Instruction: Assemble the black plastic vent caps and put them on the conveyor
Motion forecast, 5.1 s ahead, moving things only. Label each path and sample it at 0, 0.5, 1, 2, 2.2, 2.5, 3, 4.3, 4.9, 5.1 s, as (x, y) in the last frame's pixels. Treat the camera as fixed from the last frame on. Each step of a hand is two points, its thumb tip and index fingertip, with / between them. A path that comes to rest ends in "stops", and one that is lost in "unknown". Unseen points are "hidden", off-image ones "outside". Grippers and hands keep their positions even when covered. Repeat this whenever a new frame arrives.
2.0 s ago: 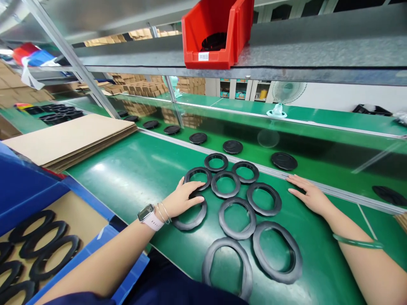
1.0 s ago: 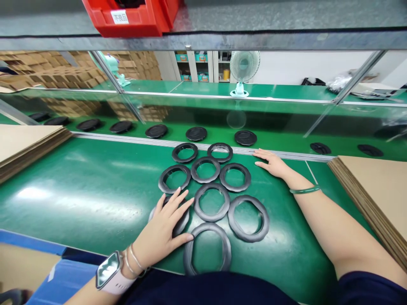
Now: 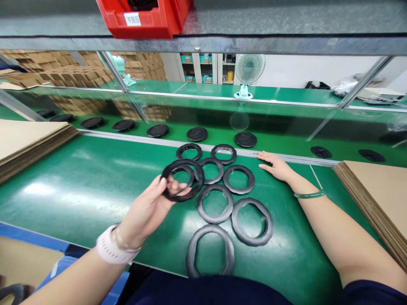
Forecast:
black plastic vent ring: (182, 180) (219, 183) (219, 185) (218, 200) (222, 204) (224, 202) (221, 189) (216, 192) (219, 189) (220, 194)
black plastic vent flap insert: (321, 152) (321, 152) (321, 152) (306, 150) (303, 149) (299, 149) (229, 173) (224, 187) (223, 185) (222, 190)
left hand: (167, 179)/(172, 184) (203, 174)/(214, 174) (203, 175)/(216, 174) (212, 186)/(223, 189) (212, 199)/(219, 200) (216, 211)/(217, 206) (220, 205)/(216, 188) (221, 206)/(214, 191) (221, 203)/(209, 189) (223, 208)/(213, 184)
right hand: (259, 165)/(255, 156) (259, 166)/(255, 156) (259, 166)/(255, 156) (307, 148)/(307, 148) unknown

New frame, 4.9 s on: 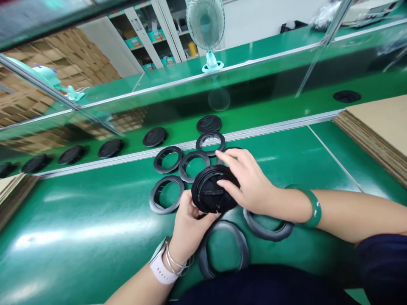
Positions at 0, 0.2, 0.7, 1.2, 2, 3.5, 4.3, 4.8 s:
black plastic vent ring: (215, 190) (216, 194) (217, 200) (217, 202) (217, 206) (268, 109) (259, 112) (259, 112)
black plastic vent ring: (211, 144) (211, 144) (211, 144) (211, 144) (211, 144) (210, 143) (209, 168) (204, 182)
black plastic vent flap insert: (215, 191) (215, 196) (216, 201) (216, 203) (217, 207) (268, 108) (259, 111) (259, 111)
left hand: (220, 210)/(202, 197) (224, 217)/(205, 190) (222, 215)/(205, 188) (216, 210)/(206, 191) (214, 208)/(207, 195) (211, 154)/(219, 149) (216, 194)/(212, 178) (211, 199)/(198, 193)
right hand: (220, 182)/(213, 167) (220, 180)/(214, 172) (221, 182)/(218, 179) (218, 190)/(222, 185) (221, 212)/(218, 195) (257, 128)/(255, 119) (227, 155)/(229, 159) (297, 104)/(298, 97)

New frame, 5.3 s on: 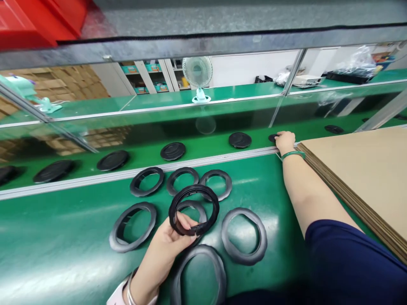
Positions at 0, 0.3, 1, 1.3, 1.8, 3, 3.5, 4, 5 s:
black plastic vent ring: (194, 210) (192, 216) (192, 213) (194, 211) (197, 212) (198, 215) (196, 224) (195, 227) (254, 137)
black plastic vent flap insert: (275, 138) (272, 139) (191, 209) (194, 210) (196, 212) (197, 215) (196, 225) (195, 228) (254, 136)
left hand: (196, 233)/(186, 229) (198, 236)/(189, 232) (201, 232)/(190, 213) (201, 232)/(191, 214) (202, 235)/(192, 212) (203, 238)/(192, 219) (203, 241)/(190, 212) (195, 231)/(190, 217) (193, 229)/(190, 217)
right hand: (277, 137)/(277, 137) (273, 137)/(273, 138) (203, 210)/(199, 209) (205, 212)/(202, 217) (205, 216)/(204, 220) (205, 218)/(193, 211) (205, 203)/(203, 202) (200, 230)/(198, 211) (252, 143)/(254, 135)

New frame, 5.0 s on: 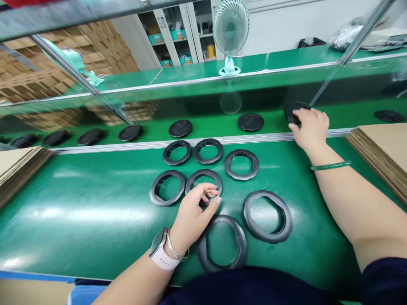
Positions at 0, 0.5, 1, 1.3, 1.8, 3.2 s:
black plastic vent ring: (204, 187) (212, 187) (220, 192) (220, 201) (225, 197) (227, 192)
left hand: (218, 199)/(217, 189) (212, 193)/(214, 188) (208, 185)/(212, 189) (211, 184)/(221, 186) (217, 181)/(229, 185) (222, 197)/(226, 192)
right hand: (288, 123)/(293, 113) (277, 132)/(283, 123) (278, 133)/(283, 123) (282, 132)/(287, 120) (291, 134)/(300, 125) (287, 169)/(281, 165)

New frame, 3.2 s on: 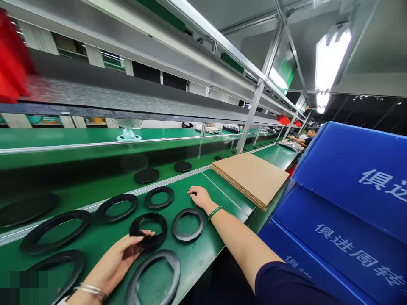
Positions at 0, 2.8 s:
black plastic vent ring: (148, 231) (155, 221)
left hand: (144, 236)/(147, 231) (152, 235)/(149, 235)
right hand: (191, 195)/(187, 194) (185, 184)/(182, 182)

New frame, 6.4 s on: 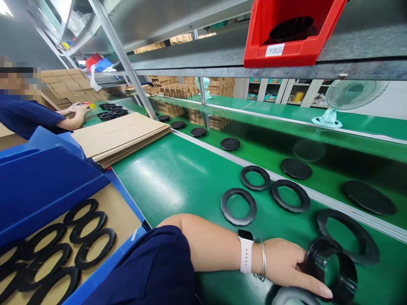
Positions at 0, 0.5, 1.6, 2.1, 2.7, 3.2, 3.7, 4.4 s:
black plastic vent ring: (331, 269) (329, 265) (319, 249) (320, 248) (316, 240) (317, 243) stops
black plastic vent flap insert: hidden hidden hidden outside (379, 257) (380, 261) (371, 262) (367, 259)
left hand: outside/(321, 295) (330, 294)/(314, 269) (314, 263)/(309, 254) (313, 266)/(310, 252) (318, 265)/(304, 237) (320, 269)/(307, 239) (319, 272)/(306, 243) (316, 270)/(304, 241)

